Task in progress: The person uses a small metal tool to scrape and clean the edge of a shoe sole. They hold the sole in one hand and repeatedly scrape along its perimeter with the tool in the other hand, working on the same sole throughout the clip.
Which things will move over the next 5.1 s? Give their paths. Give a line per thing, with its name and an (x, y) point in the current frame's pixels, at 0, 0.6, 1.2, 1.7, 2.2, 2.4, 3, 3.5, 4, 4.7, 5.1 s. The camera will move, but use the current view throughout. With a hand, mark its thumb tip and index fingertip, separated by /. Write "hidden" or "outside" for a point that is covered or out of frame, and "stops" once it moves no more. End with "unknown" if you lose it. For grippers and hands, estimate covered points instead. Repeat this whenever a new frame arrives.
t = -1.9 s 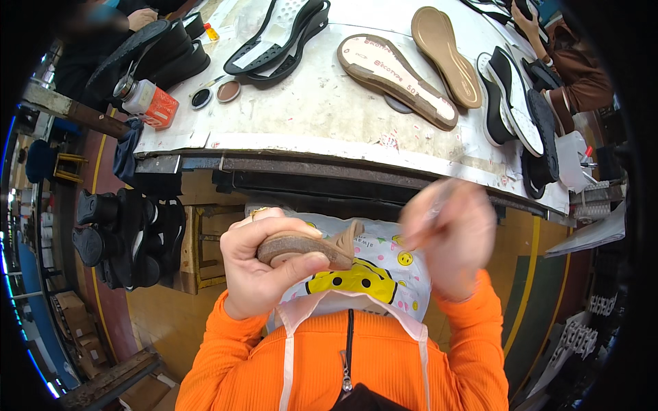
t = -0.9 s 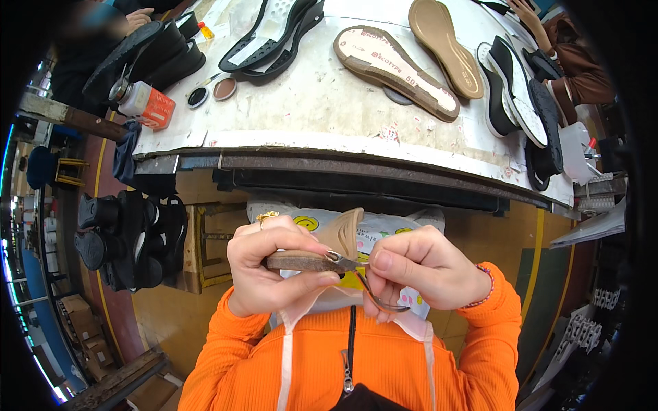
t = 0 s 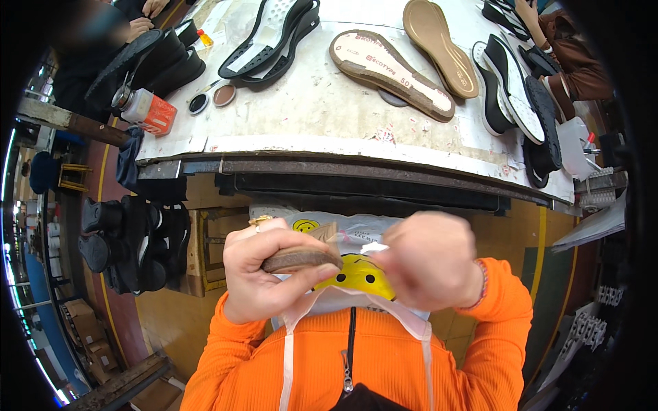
tan shoe sole: (311, 255) (315, 259) (316, 256) (324, 271) (305, 256) (303, 264) (303, 278) (305, 278) (307, 277) (305, 263) (308, 266)
small metal nippers: (372, 249) (351, 273) (360, 235) (326, 197) (346, 276) (342, 280) (339, 279) (350, 287) (348, 294) (356, 273) (348, 279)
left hand: (329, 268)/(320, 247) (328, 279)/(320, 250) (333, 270)/(323, 246) (332, 292)/(322, 266) (310, 280)/(295, 244) (313, 288)/(297, 252) (311, 302)/(311, 274) (314, 301)/(312, 275) (318, 300)/(317, 274) (322, 283)/(315, 257) (323, 285)/(319, 259)
right hand: (393, 246)/(410, 248) (364, 263)/(376, 292) (371, 234)/(394, 241) (319, 242)/(341, 229) (358, 268)/(376, 299) (351, 272)/(368, 298) (356, 288)/(373, 287) (365, 287)/(383, 299) (354, 283)/(382, 310) (363, 265)/(380, 286) (354, 272)/(378, 299)

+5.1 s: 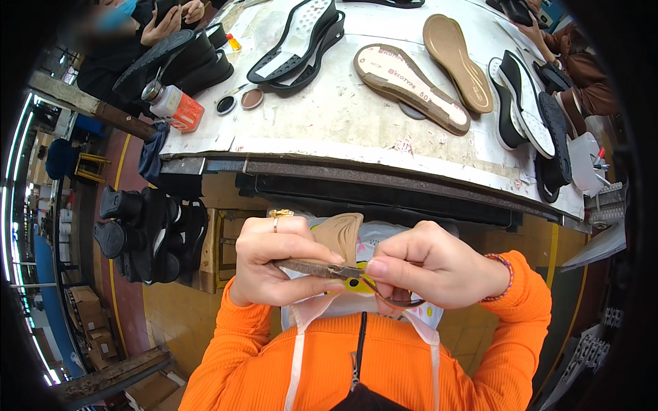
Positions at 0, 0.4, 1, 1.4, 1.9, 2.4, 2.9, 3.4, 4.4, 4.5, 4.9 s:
tan shoe sole: (325, 262) (315, 244) (312, 249) (313, 251) (314, 248) (316, 254) (307, 233) (312, 253) (339, 245) (342, 250) (356, 247)
small metal nippers: (363, 275) (357, 244) (355, 260) (348, 256) (361, 246) (354, 260) (348, 228) (330, 204) (384, 213) (384, 222) (428, 211)
left hand: (338, 282)/(336, 256) (344, 261)/(331, 236) (337, 268)/(324, 239) (339, 269)/(329, 240) (334, 265)/(323, 237) (335, 270)/(328, 243) (339, 247)/(322, 224) (343, 267)/(318, 252) (359, 265)/(338, 246) (367, 265)/(347, 247) (382, 268)/(379, 231)
right hand: (370, 268)/(390, 297) (362, 246)/(391, 254) (361, 249)/(380, 282) (361, 260)/(380, 272) (373, 246)/(391, 262) (363, 256)/(385, 281) (362, 221)/(388, 232) (330, 254)/(352, 240) (366, 277)/(392, 244) (366, 281)/(393, 249) (389, 259)/(414, 244)

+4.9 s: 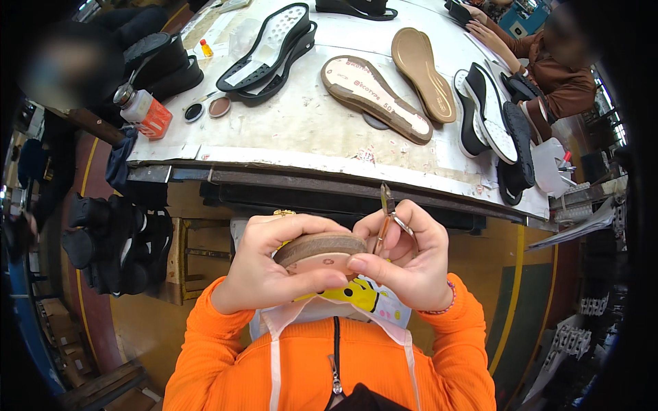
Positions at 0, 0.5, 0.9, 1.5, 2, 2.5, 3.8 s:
tan shoe sole: (321, 253) (311, 265) (310, 271) (309, 251) (307, 262) (309, 270) (300, 264)
small metal nippers: (390, 217) (376, 273) (367, 277) (358, 250) (369, 263) (361, 267) (360, 262)
left hand: (347, 273)/(342, 237) (330, 280)/(334, 251) (329, 287)/(333, 259) (330, 260)/(328, 240) (328, 281)/(321, 250) (329, 285)/(328, 258) (321, 282)/(314, 255)
right hand: (354, 264)/(377, 248) (386, 262)/(390, 294) (372, 265)/(385, 299) (361, 251)/(388, 258) (374, 254)/(391, 285) (370, 266)/(397, 287) (366, 249)/(393, 283)

